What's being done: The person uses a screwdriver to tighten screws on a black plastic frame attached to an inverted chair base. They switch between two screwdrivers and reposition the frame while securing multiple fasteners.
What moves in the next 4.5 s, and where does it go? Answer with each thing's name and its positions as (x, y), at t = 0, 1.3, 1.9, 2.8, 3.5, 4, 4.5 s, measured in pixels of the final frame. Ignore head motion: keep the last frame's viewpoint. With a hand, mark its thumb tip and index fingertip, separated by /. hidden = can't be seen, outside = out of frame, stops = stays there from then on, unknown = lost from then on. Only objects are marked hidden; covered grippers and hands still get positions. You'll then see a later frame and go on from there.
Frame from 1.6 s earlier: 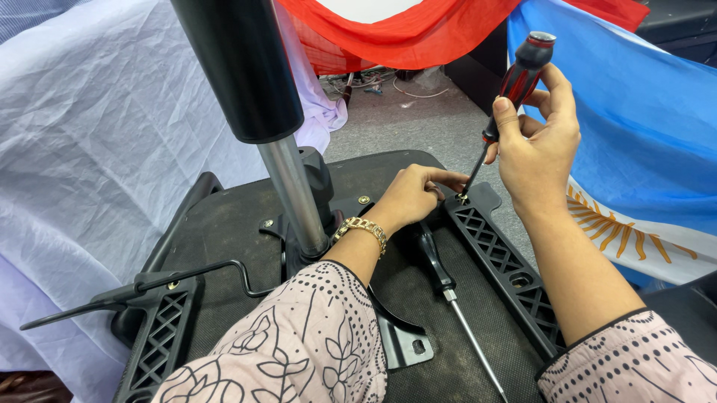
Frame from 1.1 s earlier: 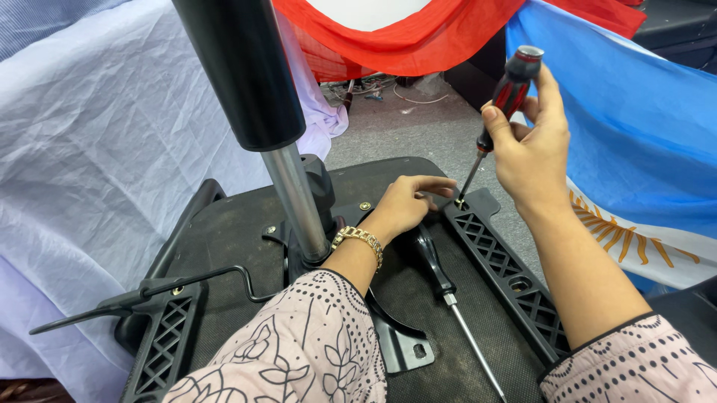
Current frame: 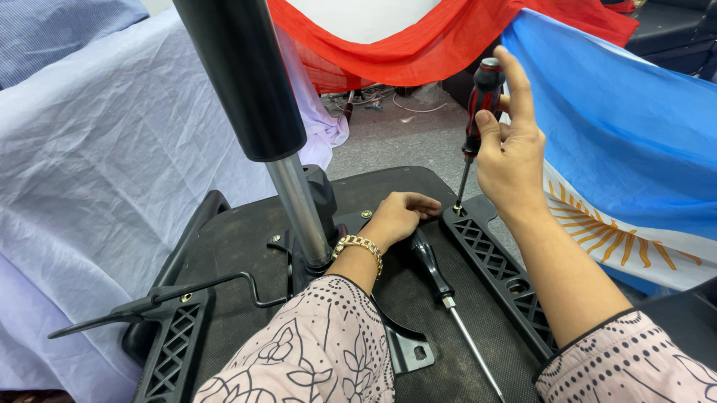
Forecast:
red and black screwdriver: (477, 123) (492, 120) (489, 120) stops
right hand: (480, 114)/(504, 58) (465, 114)/(489, 76) (482, 116)/(521, 58) (470, 119)/(495, 80) (495, 109)/(502, 70) (467, 116)/(487, 89) (459, 116)/(495, 75)

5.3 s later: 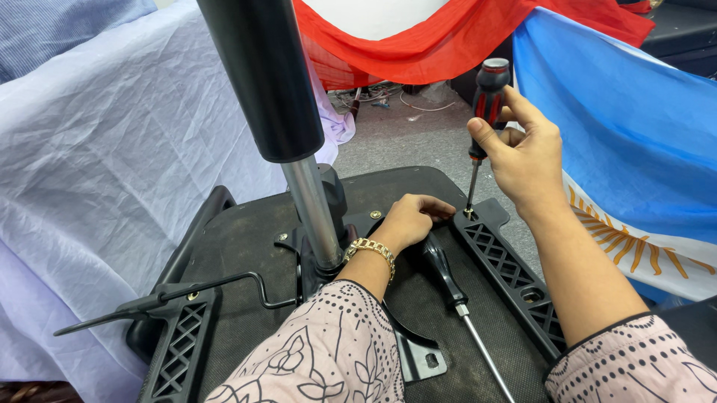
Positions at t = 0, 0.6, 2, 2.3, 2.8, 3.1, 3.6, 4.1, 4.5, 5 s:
red and black screwdriver: (484, 121) (485, 119) (485, 119) (481, 120) (482, 119) (477, 118) (478, 120) (491, 113) (505, 108) (557, 98)
brass screw: (468, 214) (466, 213) (467, 213) (467, 212) (469, 211) (467, 212) (467, 212) (474, 214) (475, 207) (464, 195)
left hand: (423, 220)/(453, 210) (424, 220)/(453, 210) (425, 221)/(454, 211) (427, 223)/(455, 211) (428, 222)/(456, 211) (429, 221)/(460, 210) (441, 222)/(465, 210) (463, 223)/(472, 209) (482, 215)/(468, 215) (462, 197)/(449, 195)
right hand: (472, 124)/(497, 85) (470, 127)/(506, 81) (481, 127)/(490, 98) (463, 133)/(479, 115) (467, 131)/(486, 106) (468, 122)/(474, 103) (459, 134)/(481, 114) (487, 125)/(491, 109) (498, 115)/(505, 101) (552, 96)/(563, 89)

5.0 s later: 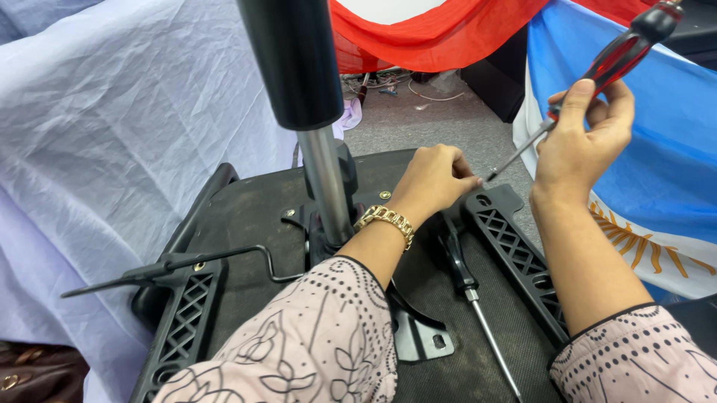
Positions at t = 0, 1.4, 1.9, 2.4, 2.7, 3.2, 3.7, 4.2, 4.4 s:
red and black screwdriver: (594, 81) outside stops
brass screw: (482, 181) hidden (337, 275) hidden hidden hidden hidden (327, 301) (303, 277)
brass screw: hidden hidden hidden hidden hidden (397, 248) (414, 198) hidden hidden
left hand: (480, 183)/(466, 180) (303, 249)/(313, 243) (321, 281)/(325, 268) (337, 325)/(336, 308) (343, 319)/(340, 299) (342, 309)/(334, 312) (355, 297)/(336, 308) (321, 302)/(320, 291) (292, 273)/(292, 273)
right hand: (583, 81)/(594, 75) (436, 331)/(451, 264) (403, 279)/(388, 244) (404, 277)/(388, 231) (399, 264)/(399, 244) (397, 261)/(386, 230) (420, 208)/(420, 185) (406, 239)/(389, 221) (360, 324)/(361, 311)

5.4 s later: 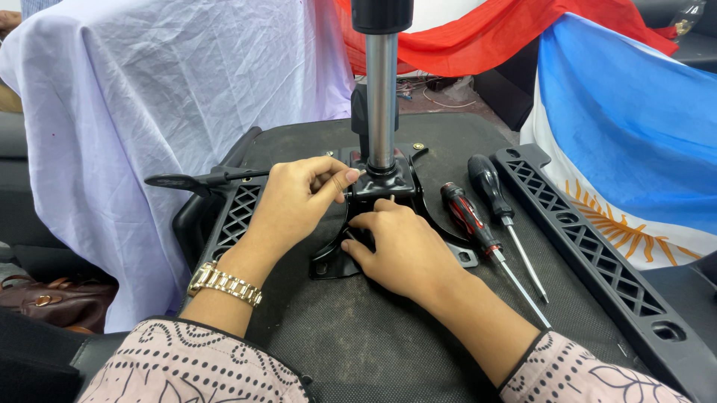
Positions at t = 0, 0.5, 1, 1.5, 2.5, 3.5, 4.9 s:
black plastic armrest frame: (569, 221) (569, 221) (569, 221) (569, 221) (569, 221) (639, 243) (606, 259)
brass screw: (361, 171) (393, 155) (648, 165) hidden hidden hidden hidden
left hand: (355, 177)/(349, 180) (387, 164)/(384, 158) (648, 175)/(637, 155) outside outside (519, 215)/(478, 147) (481, 187)/(513, 157)
right hand: (349, 249)/(357, 232) (393, 199)/(399, 206) (660, 178)/(609, 169) outside outside (575, 271)/(613, 227) (497, 174)/(518, 177)

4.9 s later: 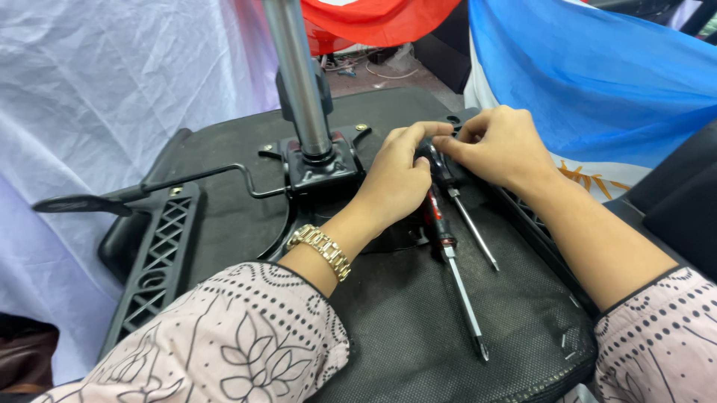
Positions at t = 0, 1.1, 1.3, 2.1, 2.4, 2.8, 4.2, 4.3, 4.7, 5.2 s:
red and black screwdriver: (440, 229) (449, 237) (438, 232) (393, 218) (365, 219) (327, 193) (316, 188) (307, 177) (321, 202) (317, 200)
black flathead screwdriver: (450, 188) (474, 162) (487, 170) (414, 203) (388, 207) (353, 185) (342, 178) (334, 171) (367, 190) (364, 188)
black plastic armrest frame: (529, 222) (529, 222) (529, 222) (547, 211) (613, 195) (641, 183) (517, 233) (517, 239) (523, 255) (515, 267)
left hand: (424, 160)/(451, 125) (452, 195)/(419, 174) (455, 178)/(425, 169) (429, 168)/(425, 171) (403, 162)/(408, 162) (359, 135)/(361, 131) (361, 94)/(408, 76) (349, 83)/(400, 66) (409, 130)/(425, 155) (408, 123)/(422, 151)
right hand: (439, 144)/(462, 145) (463, 128)/(478, 142) (468, 135)/(479, 151) (463, 178)/(508, 143) (549, 160)/(575, 171) (621, 136)/(632, 138) (603, 202)/(592, 220) (598, 226)/(602, 250) (633, 187)/(667, 209) (411, 61)/(384, 87)

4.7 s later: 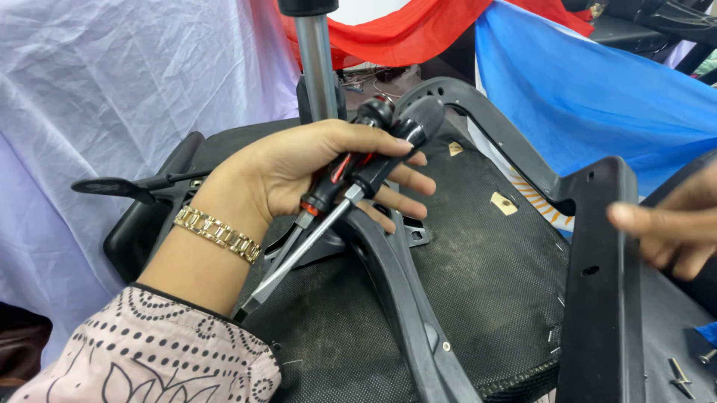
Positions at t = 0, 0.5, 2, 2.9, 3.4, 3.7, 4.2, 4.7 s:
red and black screwdriver: (322, 196) (321, 194) (223, 227) (255, 202) (290, 181) (311, 177) (459, 97) (445, 60)
black flathead screwdriver: (361, 187) (358, 185) (294, 219) (295, 227) (279, 226) stops
black plastic armrest frame: (504, 263) (476, 250) stops
left hand: (400, 140)/(414, 163) (399, 134)/(411, 160) (296, 226)/(278, 239) (319, 169)/(299, 189) (280, 70)/(326, 152) (293, 72)/(358, 148) (402, 169)/(366, 162) (408, 191)/(372, 145)
right hand: (602, 205)/(635, 227) (404, 83)/(381, 104) (348, 99)/(349, 106) (326, 133)/(331, 135) (327, 116)/(338, 117) (349, 102)/(337, 116) (500, 78)/(480, 97) (479, 44)/(472, 65)

